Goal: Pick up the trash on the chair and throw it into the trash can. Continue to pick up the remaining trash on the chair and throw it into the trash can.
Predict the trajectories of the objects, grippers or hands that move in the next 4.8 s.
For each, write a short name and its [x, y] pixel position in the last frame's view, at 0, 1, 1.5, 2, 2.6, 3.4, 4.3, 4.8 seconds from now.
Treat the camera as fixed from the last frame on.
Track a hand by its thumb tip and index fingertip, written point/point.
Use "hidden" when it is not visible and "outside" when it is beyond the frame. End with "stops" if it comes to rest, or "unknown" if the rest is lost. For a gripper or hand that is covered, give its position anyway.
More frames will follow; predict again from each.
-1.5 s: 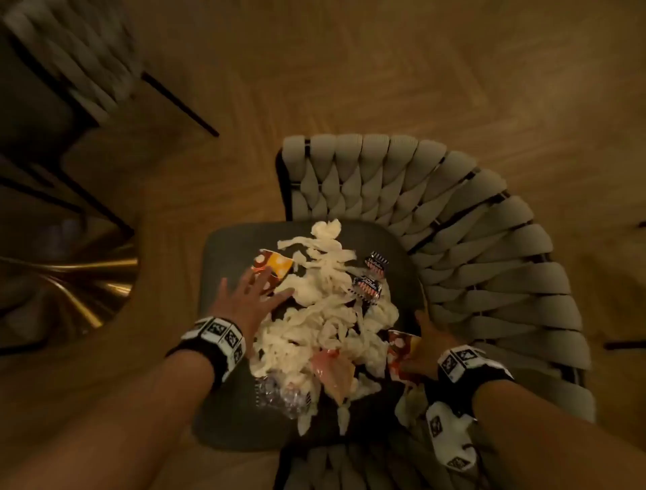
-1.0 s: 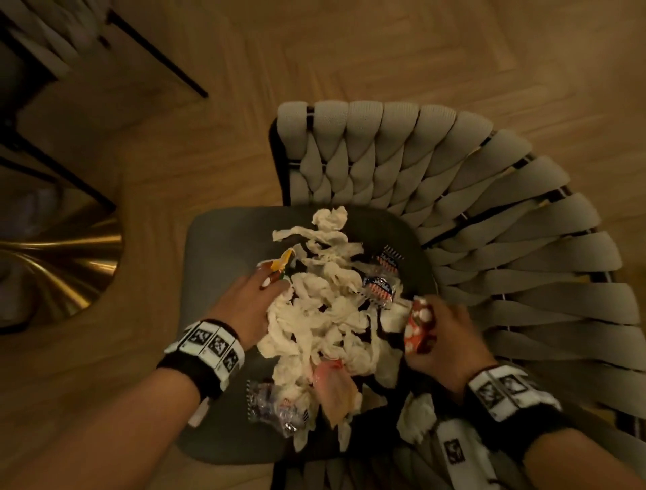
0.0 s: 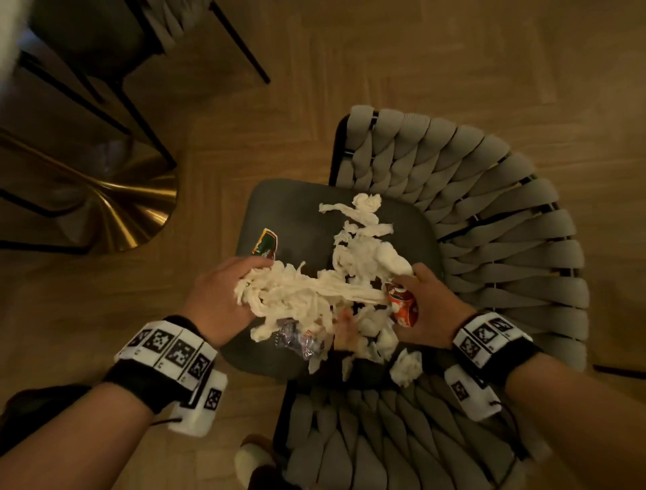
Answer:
bunch of white tissues with yellow wrapper: [288, 293] outside outside outside [30, 433] hidden hidden hidden
red snack wrapper with tissue: [402, 303] outside outside [1, 442] hidden hidden hidden hidden
tissue wad with clear striped wrapper: [300, 338] [300, 338] [300, 338] [300, 338] [300, 338] [300, 338] [320, 329] [312, 326]
left hand: [266, 304]/[277, 266] outside outside outside [19, 446]/[7, 439] outside [308, 334]/[328, 316] [301, 336]/[309, 314]
right hand: [388, 333]/[390, 279] outside outside outside/[7, 427] [45, 437]/[49, 425] outside [386, 352]/[404, 328] [370, 281]/[384, 264]

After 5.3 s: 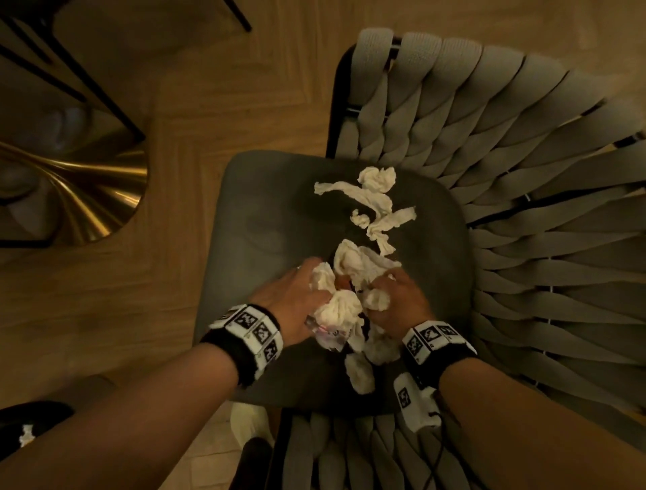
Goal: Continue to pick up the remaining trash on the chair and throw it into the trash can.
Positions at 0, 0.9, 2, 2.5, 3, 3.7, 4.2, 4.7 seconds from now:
tissue wad with clear striped wrapper: [335, 313] [326, 299] [252, 316] outside outside outside hidden hidden
bunch of twisted white tissues: [373, 205] [357, 185] [321, 222] [158, 379] [2, 480] [4, 446] [13, 453] [13, 453]
left hand: [322, 330]/[331, 296] [320, 329]/[316, 309] [263, 357]/[263, 327] outside/[1, 464] outside outside outside unknown
right hand: [363, 308]/[368, 288] [357, 234]/[342, 186] [316, 233]/[310, 215] [81, 442]/[78, 417] outside outside outside [279, 383]/[284, 374]

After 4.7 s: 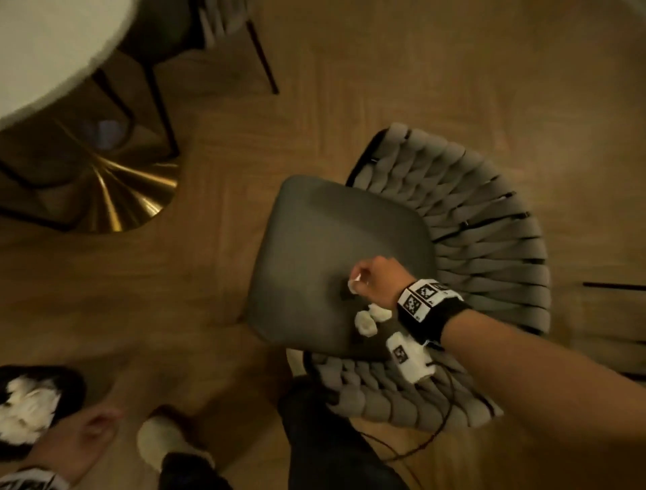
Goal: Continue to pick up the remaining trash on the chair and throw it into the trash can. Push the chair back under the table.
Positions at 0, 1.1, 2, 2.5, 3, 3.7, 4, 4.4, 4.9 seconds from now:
small crumpled tissue balls: [370, 317] [371, 321] [165, 344] outside outside hidden hidden hidden hidden
gray woven-back chair: [399, 273] [399, 273] [399, 273] [399, 273] [399, 273] [399, 273] [399, 273] [399, 273] [335, 270]
right hand: [352, 284]/[352, 284] [389, 334]/[358, 325] [190, 355]/[184, 341] outside outside outside outside [559, 403]/[544, 389] [555, 317]/[513, 287]

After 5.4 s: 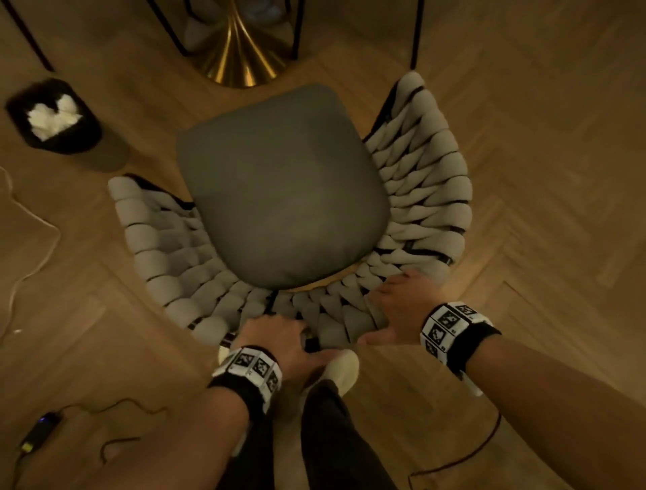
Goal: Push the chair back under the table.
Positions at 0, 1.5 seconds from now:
gray woven-back chair: [298, 217] [240, 93]
left hand: [343, 353]/[311, 337] [108, 43]/[107, 65]
right hand: [356, 343]/[370, 299] [123, 42]/[182, 63]

